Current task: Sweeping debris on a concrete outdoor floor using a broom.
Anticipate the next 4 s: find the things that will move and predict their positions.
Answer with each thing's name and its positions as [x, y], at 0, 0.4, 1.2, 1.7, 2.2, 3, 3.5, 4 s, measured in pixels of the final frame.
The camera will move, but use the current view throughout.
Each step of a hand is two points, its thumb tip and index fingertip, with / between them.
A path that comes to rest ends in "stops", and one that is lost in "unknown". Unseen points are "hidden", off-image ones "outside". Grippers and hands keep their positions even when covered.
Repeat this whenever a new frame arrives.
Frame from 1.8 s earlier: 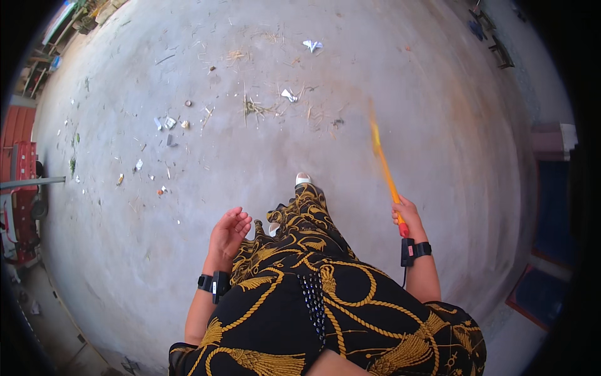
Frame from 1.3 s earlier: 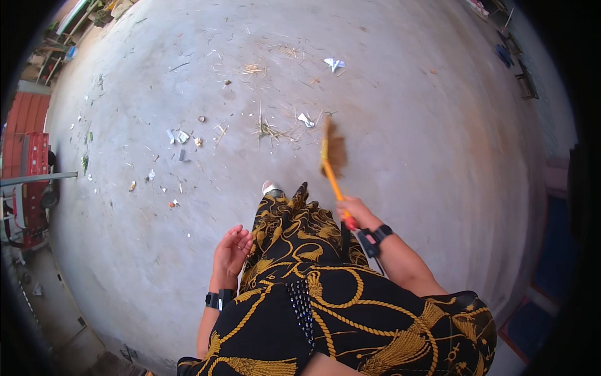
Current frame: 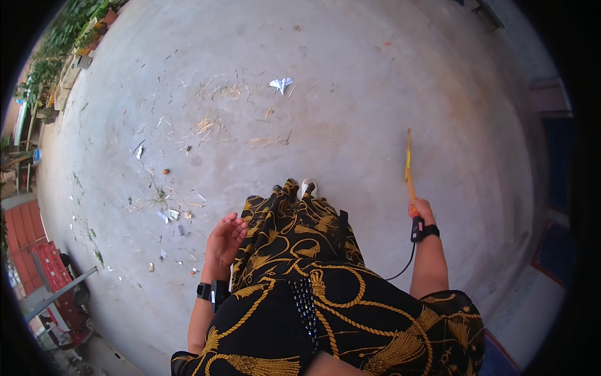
straw broom with orange handle: [408, 175] [295, 152] [270, 109] [359, 131] [185, 118] [355, 68] [350, 64] [184, 69]
large crumpled white-blue paper: [281, 85] [281, 85] [281, 85] [281, 85] [203, 86] [173, 104] stops
left hand: [228, 217]/[234, 213] [206, 211]/[212, 207] [179, 167]/[185, 164] [197, 133]/[203, 130] [138, 138]/[144, 135] [170, 94]/[176, 92] [190, 66]/[196, 66] [152, 65]/[158, 63]
right hand: [408, 202]/[409, 199] [322, 202]/[322, 198] [295, 183]/[298, 163] [357, 157]/[358, 157] [212, 144]/[213, 144] [350, 106]/[355, 105] [345, 85]/[345, 86] [212, 85]/[212, 87]

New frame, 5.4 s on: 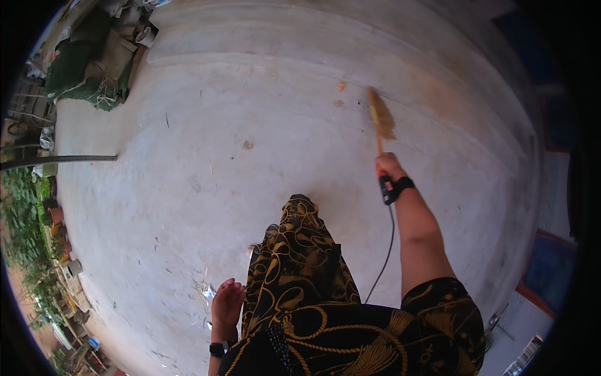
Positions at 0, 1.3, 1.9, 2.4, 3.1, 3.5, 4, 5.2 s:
straw broom with orange handle: [377, 132] [206, 140] [164, 127] [154, 103] [113, 127] [112, 220] [136, 140] [111, 156]
orange peel scrap: [341, 86] [341, 86] [183, 137] [172, 279] stops
left hand: [229, 284]/[231, 279] [163, 295]/[164, 289] [134, 247]/[136, 243] [135, 254]/[137, 251] [155, 281]/[157, 276] [154, 285]/[156, 280] [150, 285]/[150, 279] [139, 297]/[139, 293]
right hand: [376, 160]/[376, 163] [245, 188]/[244, 171] [219, 131]/[218, 123] [175, 117]/[175, 116] [130, 130]/[130, 130] [124, 194]/[128, 193] [150, 136]/[153, 132] [122, 159]/[123, 159]

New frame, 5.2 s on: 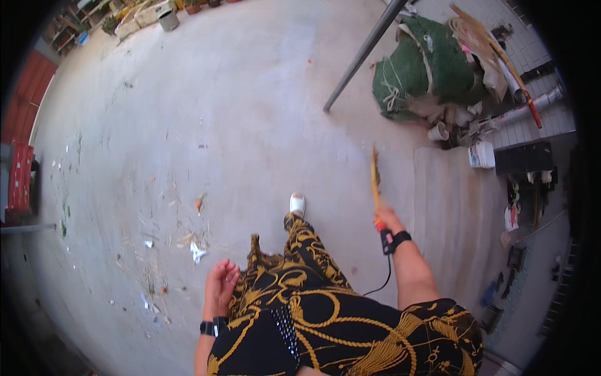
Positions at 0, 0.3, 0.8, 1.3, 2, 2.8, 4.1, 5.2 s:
straw broom with orange handle: [376, 188] [273, 178] [294, 101] [216, 121] [324, 45] [214, 49] [175, 180] [169, 231]
left hand: [222, 264]/[226, 260] [227, 229]/[232, 225] [224, 176]/[228, 174] [178, 135]/[183, 134] [194, 93]/[198, 92] [186, 100]/[189, 99] [164, 188]/[164, 187] [75, 238]/[76, 234]
right hand: [375, 211]/[375, 212] [315, 208]/[310, 202] [323, 139]/[316, 131] [256, 130]/[253, 132] [330, 63]/[329, 62] [254, 49]/[250, 51] [176, 143]/[177, 144] [156, 182]/[163, 191]

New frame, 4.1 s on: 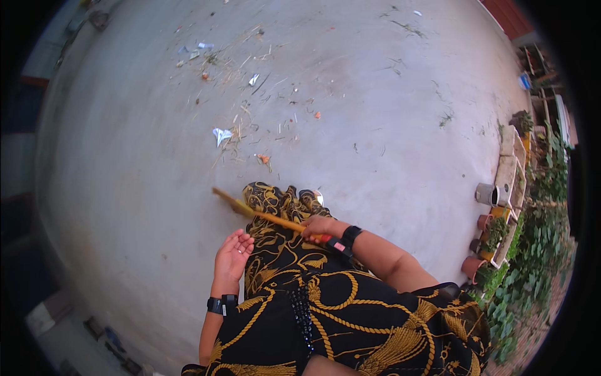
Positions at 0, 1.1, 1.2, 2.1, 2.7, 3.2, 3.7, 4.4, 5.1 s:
straw broom with orange handle: [263, 215] [209, 195] [247, 201] [174, 150] [259, 59] [155, 93] [192, 72] [132, 88] [189, 10]
small square white wrapper: hidden [191, 58] [191, 58] [191, 58] [191, 58] [191, 58] [191, 58] [191, 58] [212, 26]
left hand: [235, 235]/[240, 230] [126, 213]/[135, 203] [71, 239]/[81, 246] [9, 227]/[16, 230] [57, 96]/[61, 96] [128, 137]/[131, 137] [106, 142]/[109, 140] [106, 114]/[109, 113] [107, 76]/[109, 75]
right hand: [303, 233]/[303, 231] [259, 208]/[257, 199] [248, 206]/[249, 201] [215, 164]/[215, 160] [278, 73]/[280, 72] [187, 92]/[192, 95] [211, 75]/[213, 76] [148, 89]/[150, 90] [189, 25]/[192, 26]

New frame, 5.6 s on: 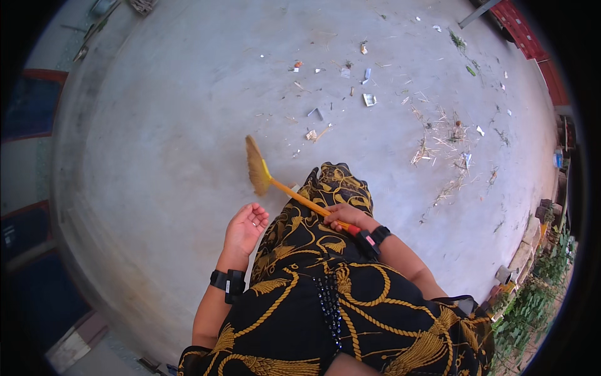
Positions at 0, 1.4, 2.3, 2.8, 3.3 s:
straw broom with orange handle: [284, 188] [271, 118] [288, 39] [282, 50] [331, 19]
right hand: [330, 219]/[325, 213] [296, 148]/[294, 144] [326, 76]/[330, 76] [304, 74]/[307, 76] [326, 46]/[339, 49]

